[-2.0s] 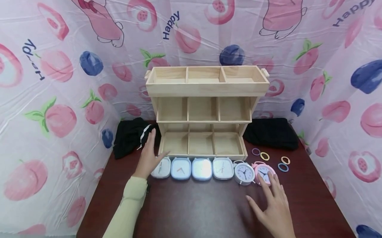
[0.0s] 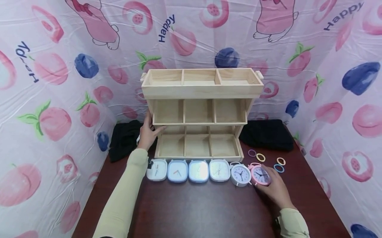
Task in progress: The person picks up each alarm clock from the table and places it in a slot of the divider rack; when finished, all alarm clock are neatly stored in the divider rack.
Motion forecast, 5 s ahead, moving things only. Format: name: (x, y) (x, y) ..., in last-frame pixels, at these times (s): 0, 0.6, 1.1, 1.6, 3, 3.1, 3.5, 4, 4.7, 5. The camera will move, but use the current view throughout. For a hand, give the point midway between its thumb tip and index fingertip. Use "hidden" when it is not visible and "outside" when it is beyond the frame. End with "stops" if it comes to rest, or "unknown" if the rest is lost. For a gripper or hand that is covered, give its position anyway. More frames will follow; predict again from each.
pink round alarm clock: (260, 175) (264, 168) (235, 146) (224, 146) stops
white round alarm clock: (241, 175) (241, 175) (241, 175) (241, 175) (240, 174) (239, 175) (239, 175) (241, 178) (224, 152) (204, 146)
right hand: (262, 175) (266, 168) (238, 149) (227, 147) (239, 176) (239, 177) (241, 176) (245, 179) (227, 153) (208, 148)

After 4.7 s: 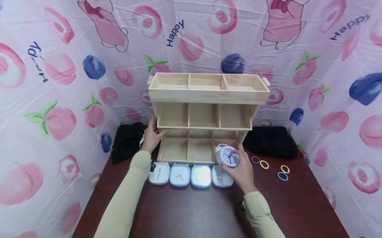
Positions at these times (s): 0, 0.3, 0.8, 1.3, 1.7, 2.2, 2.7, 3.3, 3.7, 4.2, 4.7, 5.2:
white round alarm clock: (228, 157) (208, 150) (199, 152) stops
white square alarm clock: (221, 177) (221, 177) (221, 177) (221, 177) (221, 177) (221, 177) (221, 177) (221, 180) (224, 187) (224, 180) (191, 153) (173, 150)
right hand: (231, 159) (211, 152) (201, 153) (202, 155) (210, 157) (222, 175) (222, 179) (224, 181) (227, 187) (227, 180) (193, 157) (176, 152)

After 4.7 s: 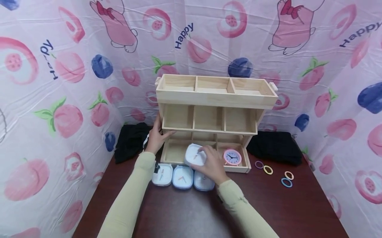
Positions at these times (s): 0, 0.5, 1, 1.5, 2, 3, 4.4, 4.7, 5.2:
white square alarm clock: (196, 155) (178, 152) stops
blue square alarm clock: (204, 181) (204, 181) (204, 181) (204, 181) (203, 180) (213, 189) (241, 119) stops
right hand: (198, 159) (180, 153) (180, 158) (193, 164) (201, 181) (213, 189) (242, 120) (238, 121) (237, 124)

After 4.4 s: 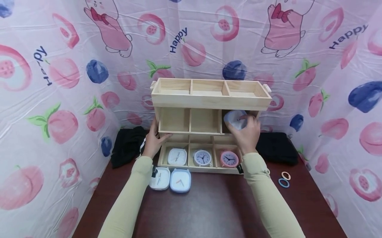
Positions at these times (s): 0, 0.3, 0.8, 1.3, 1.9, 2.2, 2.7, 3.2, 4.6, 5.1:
blue square alarm clock: (180, 181) (180, 181) (180, 181) (180, 181) (179, 181) (180, 182) (185, 188) (191, 176) (203, 120) (206, 120)
right hand: (237, 122) (234, 123) (233, 126) (197, 157) (180, 180) (182, 183) (190, 189) (194, 177) (205, 124) (201, 129)

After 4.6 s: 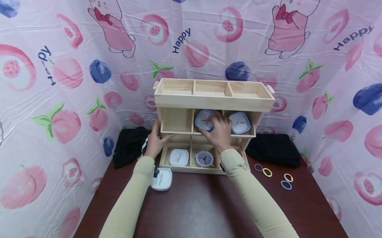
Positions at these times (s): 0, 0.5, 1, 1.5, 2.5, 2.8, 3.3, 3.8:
white square alarm clock: (162, 179) (162, 179) (162, 179) (160, 179) (173, 185) (178, 178) (181, 150) (179, 122)
right hand: (207, 125) (203, 130) (176, 168) (166, 179) (179, 184) (183, 178) (186, 150) (183, 127)

